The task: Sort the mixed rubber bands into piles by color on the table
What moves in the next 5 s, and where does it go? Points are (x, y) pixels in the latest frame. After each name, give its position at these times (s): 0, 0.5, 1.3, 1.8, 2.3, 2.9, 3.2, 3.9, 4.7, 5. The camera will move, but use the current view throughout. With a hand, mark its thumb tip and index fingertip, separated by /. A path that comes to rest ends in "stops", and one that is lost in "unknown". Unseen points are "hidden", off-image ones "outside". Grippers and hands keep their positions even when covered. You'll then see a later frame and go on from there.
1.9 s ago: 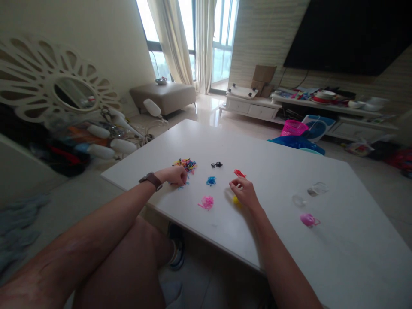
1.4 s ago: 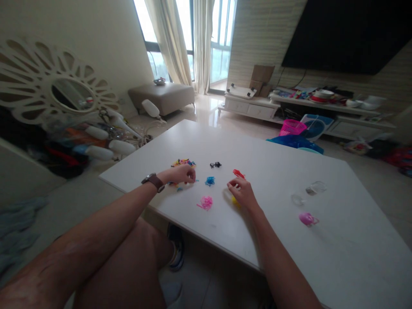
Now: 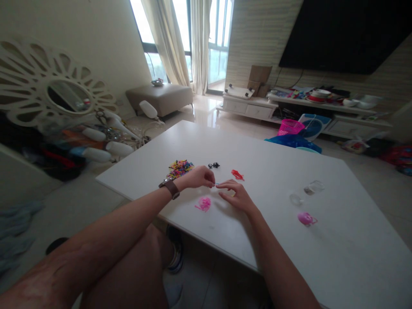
red rubber band: (215, 185) (223, 180) (239, 179) hidden hidden hidden hidden hidden hidden hidden
left hand: (213, 186)/(214, 185) (202, 180)/(203, 181) (203, 175)/(203, 175) (195, 175)/(196, 174) (172, 187)/(178, 185) (174, 186)/(173, 186) (179, 179)/(178, 179) (183, 180)/(184, 177) stops
right hand: (220, 193)/(216, 188) (228, 184)/(224, 182) (240, 179)/(239, 177) (240, 181)/(239, 179) (240, 181)/(238, 181) stops

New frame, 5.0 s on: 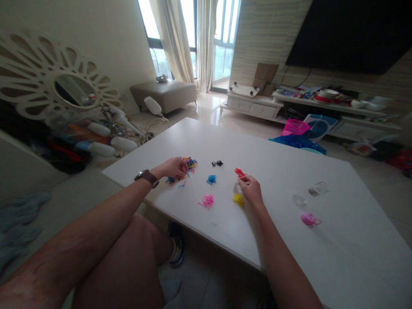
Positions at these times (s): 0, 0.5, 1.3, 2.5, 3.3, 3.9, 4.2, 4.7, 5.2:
yellow rubber band: hidden hidden (189, 174) (223, 187) (226, 183) (235, 186) (239, 193) (241, 194) hidden
pink rubber band: hidden hidden hidden (221, 186) (219, 184) (210, 193) (211, 195) hidden hidden
left hand: (187, 177)/(187, 173) (183, 180)/(187, 178) (185, 176)/(189, 174) (221, 189)/(224, 184) (219, 186)/(222, 182) (209, 196)/(211, 193) (210, 197)/(212, 195) (204, 171)/(204, 172) (191, 165)/(187, 167)
right hand: (240, 180)/(239, 182) (240, 180)/(238, 182) (239, 180)/(238, 182) (225, 189)/(224, 189) (228, 184)/(228, 184) (236, 185)/(236, 187) (241, 192)/(243, 195) (246, 194)/(246, 197) (243, 194)/(238, 195)

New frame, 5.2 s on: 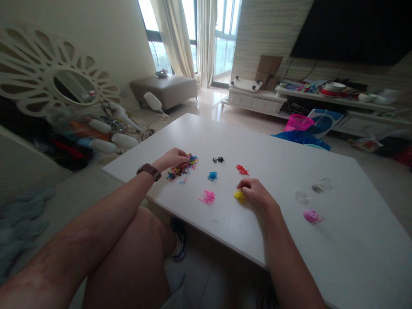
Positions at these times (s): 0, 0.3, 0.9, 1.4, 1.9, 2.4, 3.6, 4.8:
yellow rubber band: hidden hidden hidden (189, 163) (216, 175) (232, 183) (233, 181) (244, 185)
left hand: (192, 161)/(188, 163) (185, 170)/(185, 169) (188, 170)/(187, 170) (191, 168)/(190, 166) (217, 175)/(217, 172) (231, 186)/(235, 179) (232, 182)/(233, 181) (214, 176)/(215, 173)
right hand: (245, 190)/(239, 192) (245, 186)/(240, 186) (244, 186)/(238, 184) (243, 185)/(237, 183) (235, 180)/(234, 180) (232, 183)/(233, 185) (234, 181)/(233, 182) (246, 183)/(248, 185)

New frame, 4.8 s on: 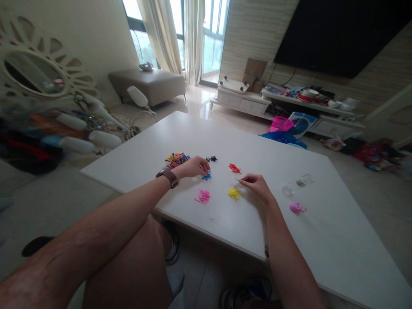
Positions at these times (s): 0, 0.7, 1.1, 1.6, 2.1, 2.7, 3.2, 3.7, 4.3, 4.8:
pink rubber band: hidden hidden hidden hidden hidden (204, 171) (209, 196) hidden hidden hidden
left hand: (209, 176)/(209, 172) (204, 169)/(206, 166) (203, 168)/(204, 165) (205, 167)/(206, 164) (204, 169)/(206, 165) (203, 173)/(205, 168) (200, 169)/(201, 165) (176, 159)/(176, 157) (179, 164)/(179, 166) (180, 159)/(179, 159)
right hand: (240, 182)/(241, 183) (234, 166)/(236, 169) (216, 160)/(217, 161) (205, 165)/(206, 167) (211, 178)/(211, 178) (205, 173)/(204, 172) (211, 197)/(209, 197) stops

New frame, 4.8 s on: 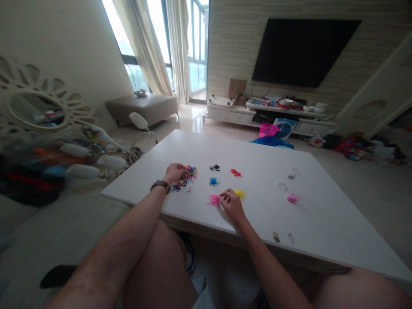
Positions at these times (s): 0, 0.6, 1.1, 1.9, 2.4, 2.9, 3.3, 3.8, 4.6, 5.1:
red rubber band: hidden (188, 169) (200, 176) (214, 184) (214, 185) (216, 182) (237, 174) (236, 174) hidden hidden
blue rubber band: hidden hidden hidden hidden hidden hidden hidden (188, 191) (190, 190) (203, 185)
left hand: (188, 170)/(186, 170) (193, 171)/(188, 169) (202, 174)/(198, 173) (215, 182)/(210, 181) (215, 183)/(212, 181) (218, 184)/(215, 182) (217, 179)/(215, 178) (198, 182)/(197, 181) (188, 191)/(190, 191) (203, 186)/(203, 185)
right hand: (221, 198)/(219, 199) (221, 198)/(220, 200) (223, 196)/(221, 196) (217, 185)/(216, 187) (217, 188)/(217, 188) (218, 184)/(217, 185) (239, 175)/(238, 175) (238, 175)/(237, 175) (237, 175)/(236, 175) (225, 179)/(224, 180)

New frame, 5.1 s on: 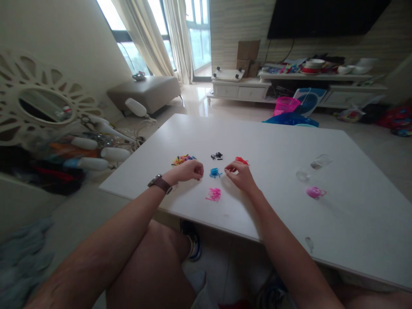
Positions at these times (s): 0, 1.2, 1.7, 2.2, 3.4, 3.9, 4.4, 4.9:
blue rubber band: (200, 179) (213, 173) (212, 171) (212, 170) hidden hidden hidden hidden
left hand: (202, 178)/(201, 177) (213, 173)/(211, 172) (212, 173)/(214, 171) (208, 172)/(211, 170) (212, 168)/(213, 168) (220, 170)/(220, 170) (219, 170)/(219, 171) (219, 173)/(220, 174)
right hand: (226, 170)/(225, 172) (246, 163)/(245, 163) (243, 163)/(243, 164) (244, 164)/(243, 165) (233, 165)/(233, 166) (225, 169)/(226, 172) stops

